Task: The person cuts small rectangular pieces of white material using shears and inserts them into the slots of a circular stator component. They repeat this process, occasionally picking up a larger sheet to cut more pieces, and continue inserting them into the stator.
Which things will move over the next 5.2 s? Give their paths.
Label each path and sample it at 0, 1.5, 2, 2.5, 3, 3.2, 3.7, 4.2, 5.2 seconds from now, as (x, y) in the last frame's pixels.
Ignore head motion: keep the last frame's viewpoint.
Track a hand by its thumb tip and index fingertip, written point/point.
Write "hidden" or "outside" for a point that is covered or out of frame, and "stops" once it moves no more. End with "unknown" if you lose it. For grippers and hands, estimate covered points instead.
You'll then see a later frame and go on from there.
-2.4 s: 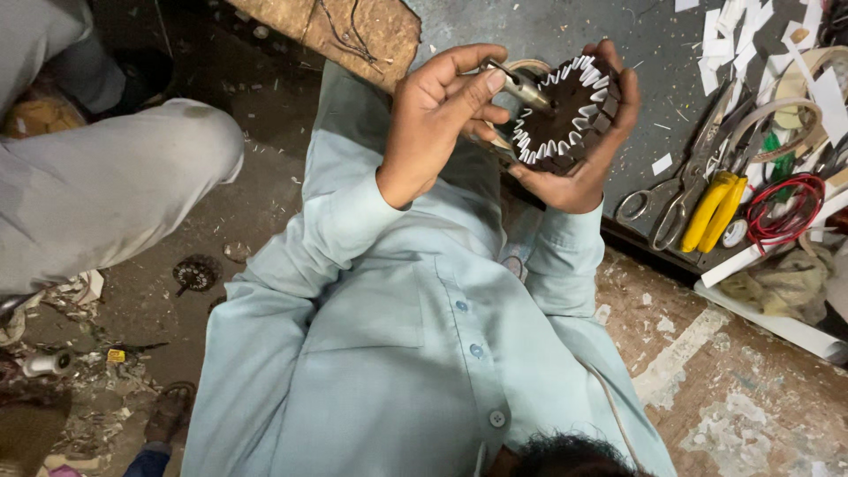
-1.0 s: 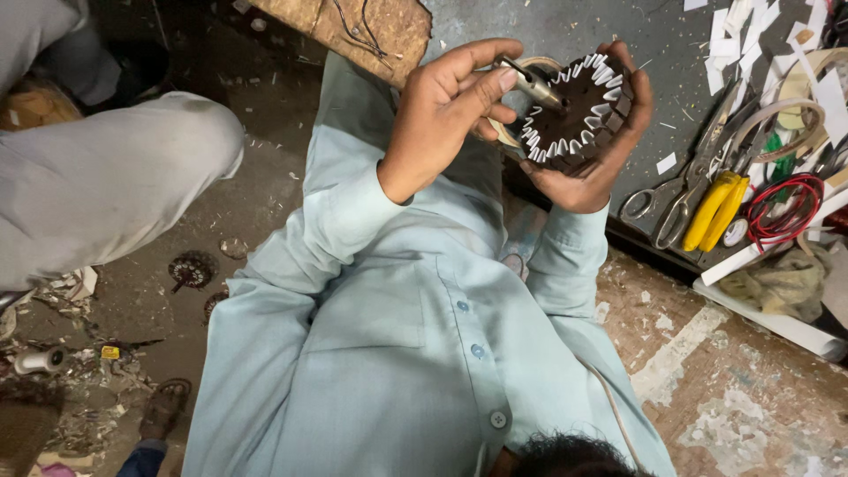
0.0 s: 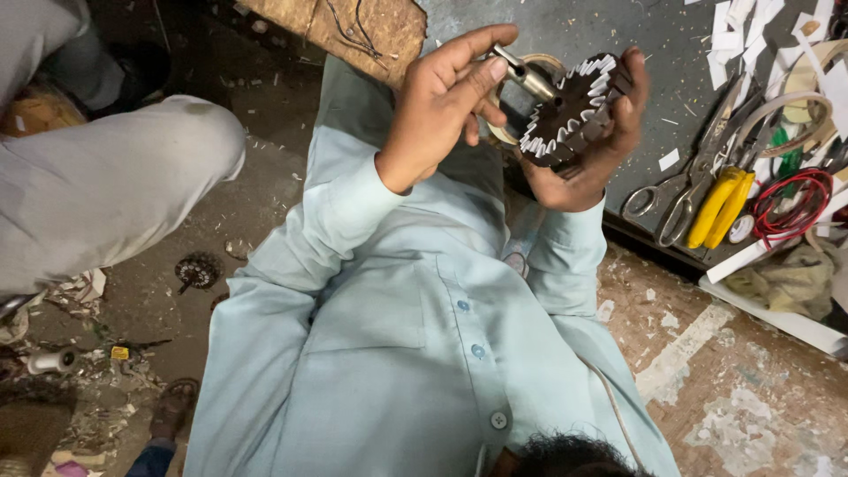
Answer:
circular stator with shaft and white slot liners: (572, 111) (540, 79) (553, 93) stops
large metal shears: (696, 167) (696, 167) (696, 167) (694, 200) (651, 252) (640, 247) (637, 249) (627, 252) (593, 246)
small white insulation piece: hidden hidden hidden hidden hidden hidden hidden (665, 178) (635, 198)
left hand: (502, 65)/(514, 26) (506, 126)/(499, 79) (492, 129)/(490, 113) (606, 223)/(637, 212) (617, 213)/(632, 196) (660, 181)/(685, 164) (650, 190)/(671, 175) (639, 194)/(652, 182) (631, 199)/(637, 185)
right hand: (515, 142)/(624, 101) (494, 130)/(588, 51) (536, 154)/(611, 113) (629, 251)/(662, 240) (585, 270)/(614, 265) (573, 264)/(600, 267) (573, 265)/(595, 268) (566, 263)/(588, 265) (538, 280)/(523, 262)

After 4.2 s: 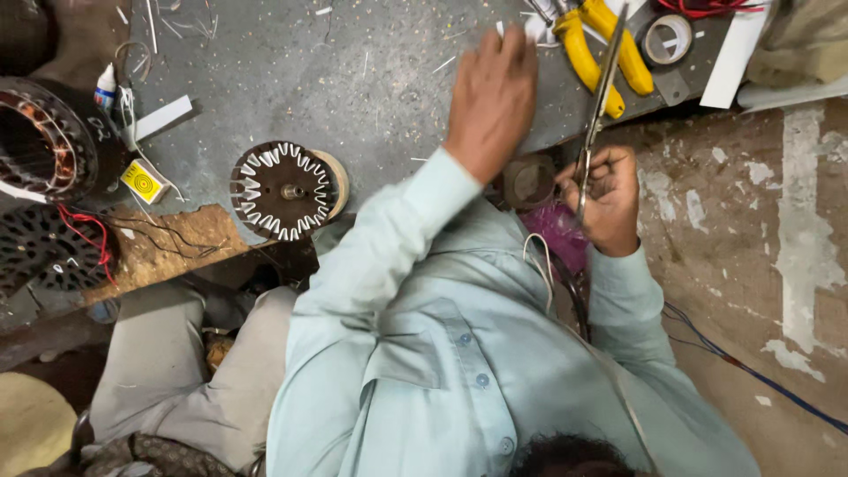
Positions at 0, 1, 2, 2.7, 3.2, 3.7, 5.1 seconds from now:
large metal shears: (594, 126) (524, 176) (526, 170) (505, 175) (486, 185) (491, 163) (498, 1)
small white insulation piece: (533, 29) (489, 114) hidden (467, 140) (447, 133) (435, 135) (373, 230)
left hand: (523, 77)/(525, 48) (481, 124)/(482, 98) (436, 90)/(435, 47) (461, 152)/(460, 126) (438, 140)/(441, 118) (430, 144)/(431, 115) (365, 243)/(364, 216)
right hand: (565, 182)/(594, 159) (517, 244)/(515, 222) (520, 235)/(525, 237) (494, 242)/(498, 232) (484, 254)/(493, 236) (483, 223)/(495, 214) (381, 230)/(372, 214)

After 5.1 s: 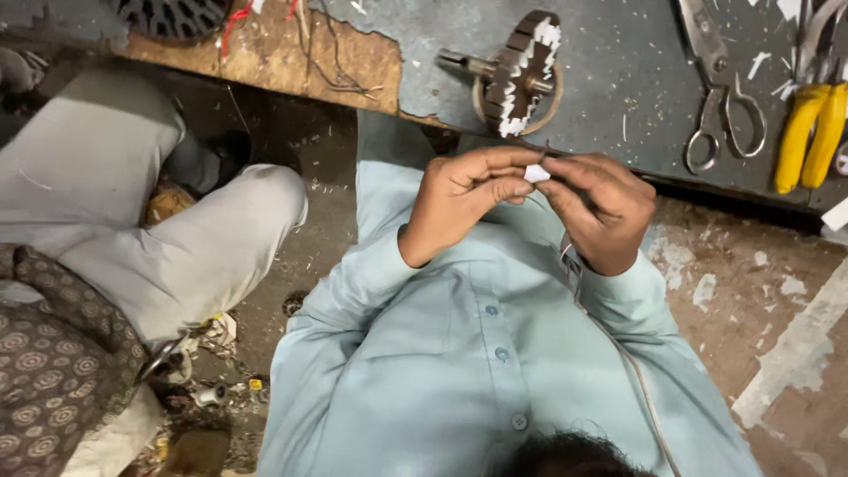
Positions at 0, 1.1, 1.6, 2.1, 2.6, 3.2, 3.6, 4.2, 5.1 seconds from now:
circular stator with shaft and white slot liners: (523, 74) (509, 66) (511, 65) (520, 68) (581, 54) stops
large metal shears: (717, 73) (717, 73) (717, 73) (717, 73) (717, 73) (617, 186) (593, 192) (593, 201) (727, 112)
small white insulation piece: (537, 174) (509, 79) (508, 80) (511, 78) (607, 187) (662, 143) (655, 125) (656, 125) (593, 205)
left hand: (520, 181)/(532, 156) (457, 121)/(450, 61) (461, 124)/(456, 64) (462, 120)/(457, 55) (597, 182)/(613, 169) (654, 138)/(666, 125) (648, 126)/(654, 106) (646, 127)/(654, 108) (581, 204)/(589, 197)
right hand: (540, 179)/(554, 158) (515, 113)/(521, 83) (510, 113)/(524, 80) (529, 87)/(532, 72) (647, 169)/(665, 161) (591, 230)/(594, 224) (587, 257)/(572, 239) (574, 248)/(583, 242) (615, 186)/(648, 143)

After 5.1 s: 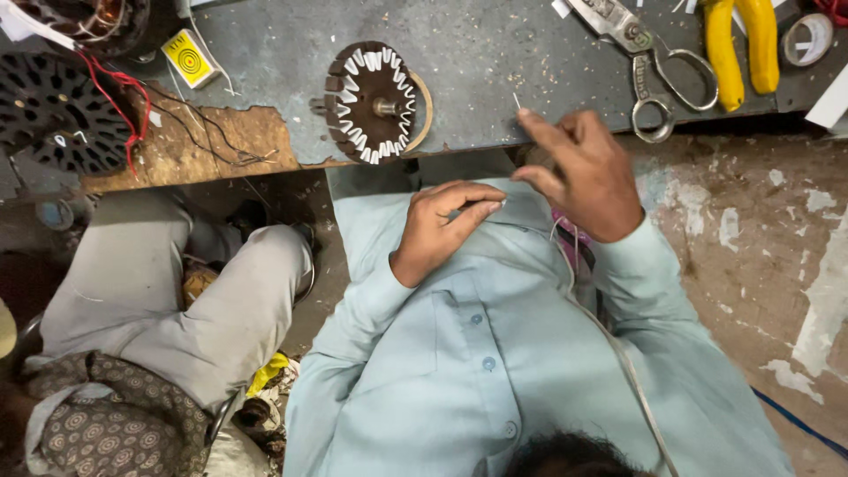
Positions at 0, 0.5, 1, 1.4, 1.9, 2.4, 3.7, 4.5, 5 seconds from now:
large metal shears: (633, 37) (633, 37) (633, 37) (633, 37) (633, 37) (633, 37) (633, 37) (633, 37) (676, 73)
small white insulation piece: (502, 203) hidden hidden hidden hidden hidden (529, 189) (522, 183) hidden
large glossy white sheet: outside outside outside (750, 21) (743, 29) (662, 36) hidden (636, 27) (564, 52)
left hand: (490, 207)/(496, 196) (477, 220)/(481, 211) (479, 226)/(484, 217) (488, 219)/(494, 209) (506, 225)/(514, 215) (511, 188)/(515, 176) (521, 187)/(527, 177) (516, 186)/(521, 177) (569, 142)/(573, 142)
right hand: (524, 174)/(536, 123) (691, 136)/(704, 134) outside (808, 97)/(814, 94) outside (779, 12)/outside unknown

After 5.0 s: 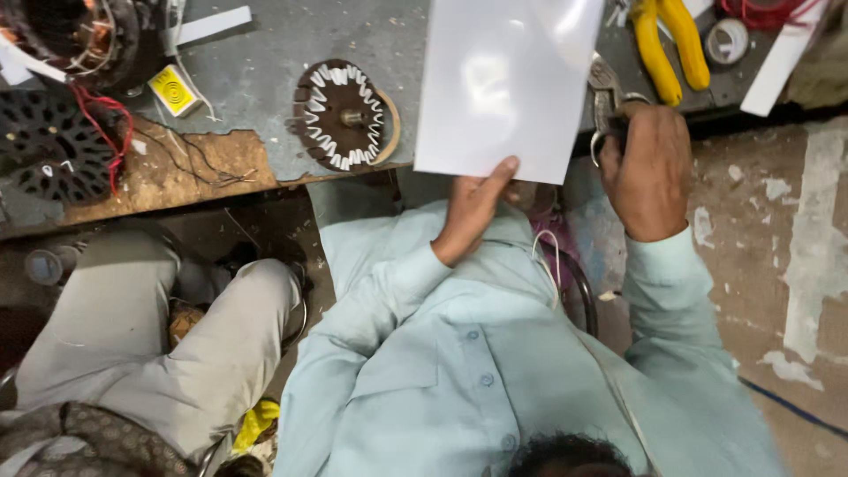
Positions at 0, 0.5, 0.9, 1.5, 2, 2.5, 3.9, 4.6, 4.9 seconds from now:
large metal shears: (606, 93) (580, 216) (552, 221) (558, 219) (559, 218) (563, 211) (573, 185) (581, 173) (587, 151)
large glossy white sheet: (504, 82) (488, 131) (484, 142) (486, 147) (486, 150) (487, 153) (497, 159) (506, 163) (507, 161)
left hand: (515, 159)/(522, 159) (518, 176)/(517, 175) (517, 173)/(518, 175) (520, 175)/(520, 179) (518, 174)/(519, 176) (518, 182)/(519, 183) (525, 199)/(526, 200) (531, 210)/(531, 212) (532, 215)/(531, 216)
right hand: (614, 138)/(624, 113) (557, 261)/(553, 258) (530, 273)/(535, 263) (538, 275)/(541, 264) (536, 271)/(543, 274) (543, 266)/(547, 267) (547, 234)/(548, 236) (555, 227)/(544, 220) (565, 209)/(547, 183)

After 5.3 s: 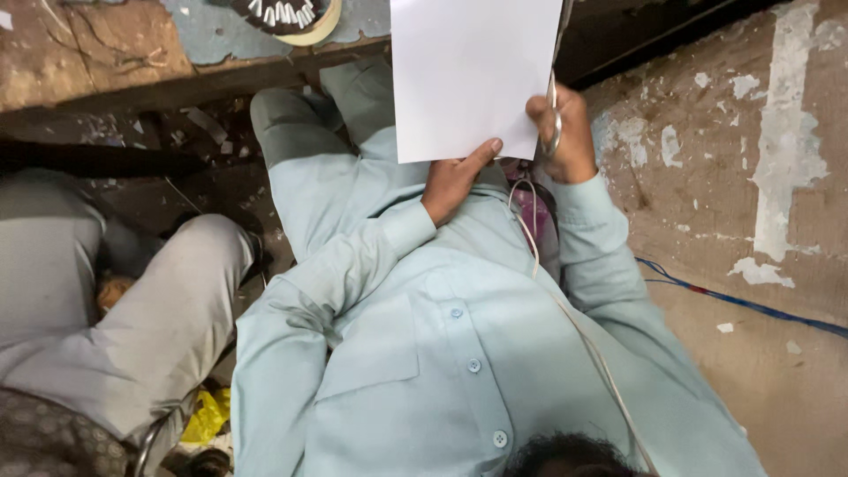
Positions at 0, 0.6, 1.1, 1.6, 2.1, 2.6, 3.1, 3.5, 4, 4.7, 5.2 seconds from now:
large metal shears: (560, 33) (574, 28) outside outside (581, 73) (584, 115) (583, 111) (587, 112) (505, 166) (506, 141) (506, 140)
small white insulation piece: hidden hidden hidden hidden hidden (485, 73) (496, 91) stops
large glossy white sheet: (473, 80) (478, 70) (489, 67) (435, 48) outside (600, 18) (587, 30) (585, 40) (575, 48) (577, 52) (572, 57)
long thin white offcut strip: hidden hidden hidden (554, 67) (672, 27) (721, 1) outside (694, 8) hidden hidden hidden
left hand: (496, 144)/(495, 149) (500, 150)/(501, 146) (503, 154)/(505, 152) (468, 125)/(465, 114) (456, 58)/(472, 1) (476, 110)/(479, 74) (484, 93)/(489, 76) (490, 93)/(495, 86) stops
right hand: (534, 99)/(524, 104) (559, 52)/(527, 38) (585, 9)/(565, 23) outside (518, 128)/(510, 105) (562, 81)/(558, 78) (560, 81)/(555, 84) (563, 81)/(557, 83) (491, 217)/(495, 213) (488, 200)/(492, 195) (488, 201)/(493, 193)

